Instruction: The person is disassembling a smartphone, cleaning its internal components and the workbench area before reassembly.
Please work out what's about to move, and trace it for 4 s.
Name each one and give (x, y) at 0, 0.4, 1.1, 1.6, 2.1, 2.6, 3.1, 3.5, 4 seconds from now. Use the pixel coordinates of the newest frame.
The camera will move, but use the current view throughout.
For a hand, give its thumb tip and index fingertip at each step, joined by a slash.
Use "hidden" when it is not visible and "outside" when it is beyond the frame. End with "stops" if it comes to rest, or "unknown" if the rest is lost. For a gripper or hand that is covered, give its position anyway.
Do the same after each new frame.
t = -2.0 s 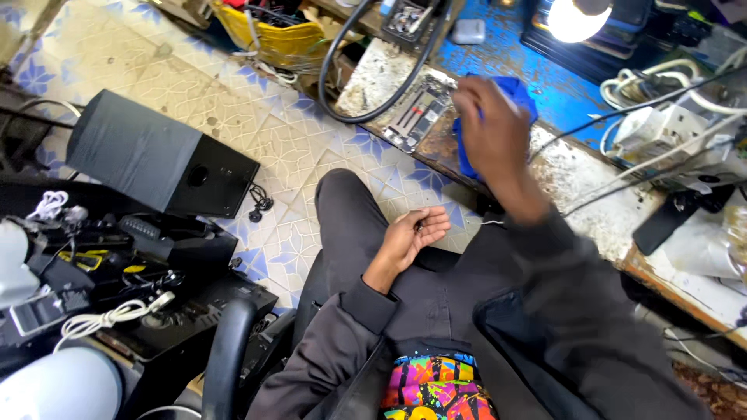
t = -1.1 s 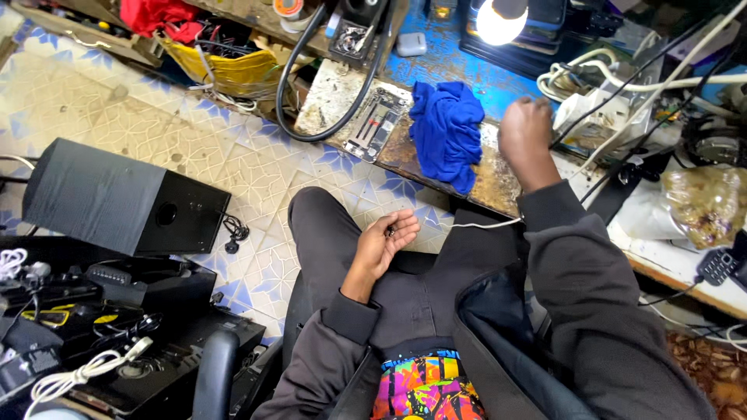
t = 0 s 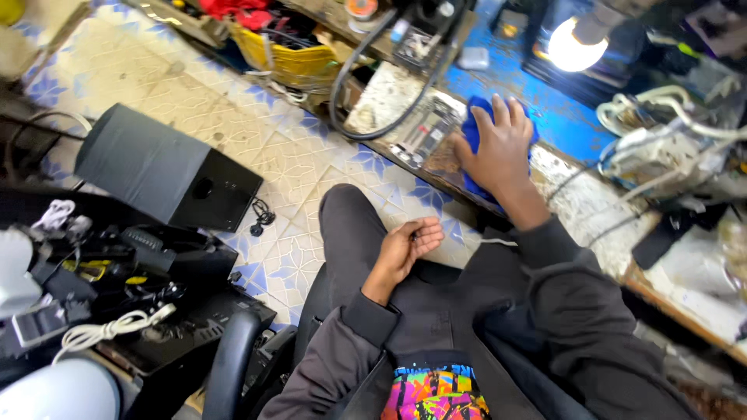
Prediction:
blue cloth: (496, 140) (496, 143) (538, 130) (547, 142) (553, 148) (553, 148) (553, 148) (553, 148) (527, 141)
right hand: (457, 135)/(471, 117) (473, 184)/(479, 155) (542, 128)/(549, 102) (504, 182)/(564, 131) (510, 216)/(517, 207) (507, 219)/(508, 217) (459, 88)/(461, 92) (480, 115)/(489, 103) (502, 157)/(517, 136)

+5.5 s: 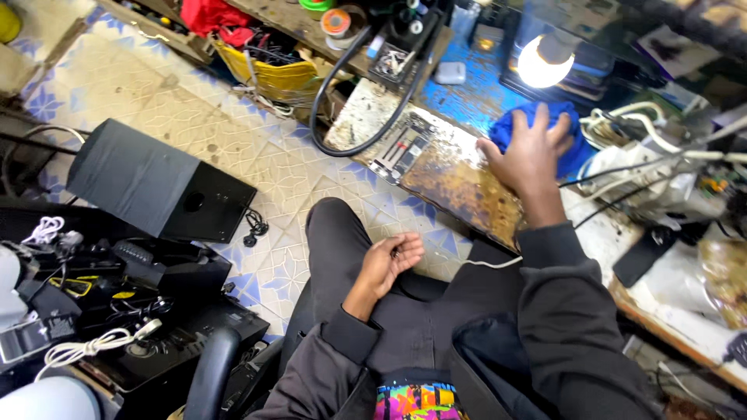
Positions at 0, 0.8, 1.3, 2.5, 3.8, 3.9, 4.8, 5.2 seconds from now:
blue cloth: (539, 138) (518, 152) (495, 189) (503, 148) (546, 141) (549, 141) (517, 195) (539, 198)
right hand: (483, 150)/(514, 120) (501, 137)/(539, 138) (481, 171)/(514, 176) (481, 137)/(520, 110) (500, 167)/(528, 145) (502, 166)/(533, 145) (488, 229)/(505, 211) (514, 242)/(538, 222)

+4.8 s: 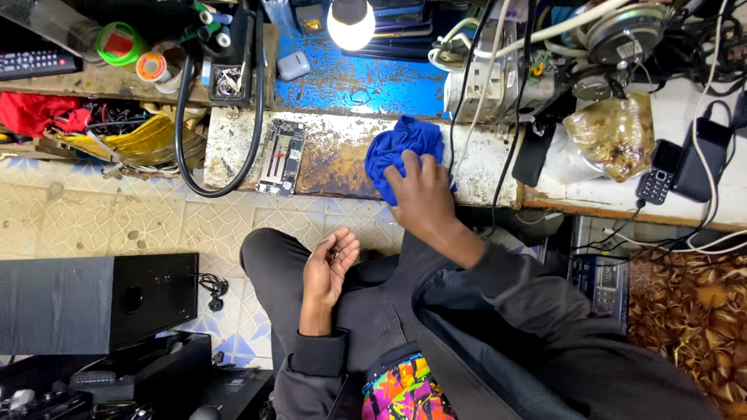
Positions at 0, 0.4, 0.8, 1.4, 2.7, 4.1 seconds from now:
blue cloth: (403, 154) (423, 148) (430, 165) (433, 153) (407, 171) (400, 162)
left hand: (333, 244)/(347, 237) (330, 247)/(343, 239) (332, 247)/(345, 239) (332, 248)/(346, 239) (335, 249)/(348, 240) (344, 249)/(365, 243)
right hand: (395, 197)/(397, 175) (423, 197)/(429, 171) (436, 208)/(438, 158) (444, 192)/(449, 154) (461, 154)/(482, 135) (373, 206)/(374, 177)

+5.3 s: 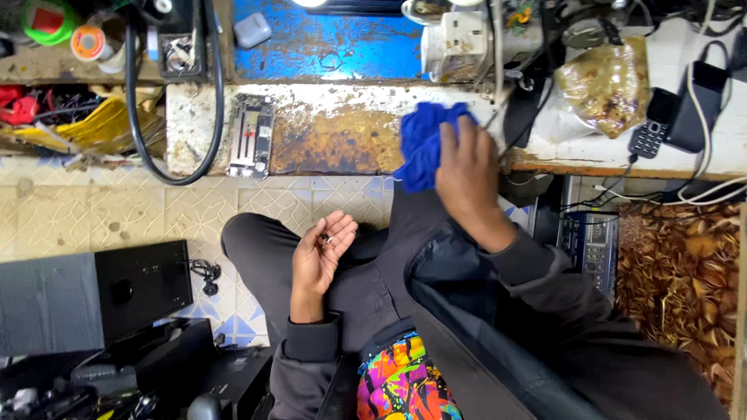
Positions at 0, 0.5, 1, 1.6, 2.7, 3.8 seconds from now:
blue cloth: (432, 142) (429, 169) (330, 119) stops
left hand: (323, 228)/(342, 219) (323, 226)/(342, 216) (318, 224)/(336, 214) (317, 221)/(338, 212) (311, 221)/(330, 213) (302, 213)/(332, 211)
right hand: (447, 156)/(443, 130) (446, 187)/(447, 160) (361, 153)/(339, 102) (305, 25)/(300, 17) outside/(266, 1) (351, 194)/(365, 213)

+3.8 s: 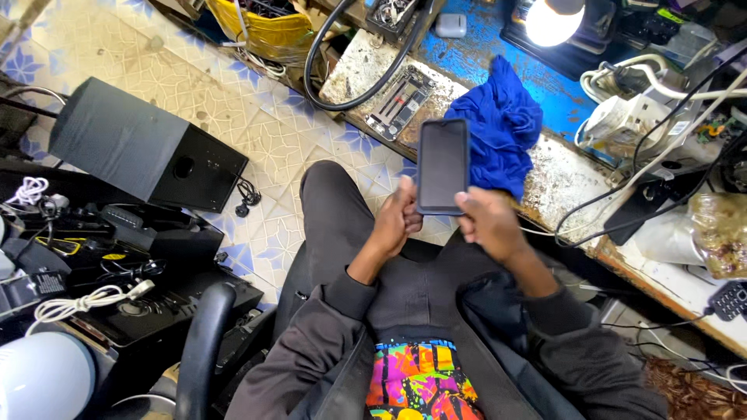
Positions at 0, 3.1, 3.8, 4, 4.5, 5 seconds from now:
blue cloth: (500, 131) (500, 131) (500, 131) (500, 131) (508, 162) (433, 206)
dark blue smartphone: (444, 166) (477, 133) (423, 185) (416, 186) (420, 188) hidden
right hand: (462, 195)/(464, 217) (499, 153)/(492, 156) (472, 185)/(467, 191) (469, 175)/(490, 142) (502, 175)/(511, 160) (425, 228)/(439, 168)

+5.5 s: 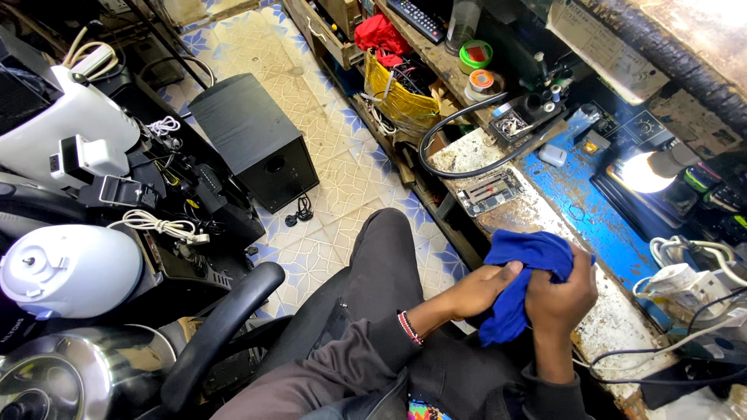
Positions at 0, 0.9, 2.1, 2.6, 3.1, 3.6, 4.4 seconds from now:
blue cloth: (525, 271) (528, 281) (519, 248) (582, 255) stops
dark blue smartphone: hidden (489, 293) (470, 285) (441, 249) (445, 245) (462, 266) (534, 227)
left hand: (521, 264)/(525, 291) (495, 253)/(487, 264) (470, 248)/(526, 267) (424, 210)/(496, 223) (428, 204)/(504, 223) (465, 231)/(500, 254) (555, 221)/(563, 194)
right hand: (550, 271)/(561, 250) (538, 295)/(555, 279) (541, 253)/(555, 246) (543, 273)/(575, 258) (544, 276)/(572, 259) (545, 272)/(573, 259) (550, 272)/(575, 260)

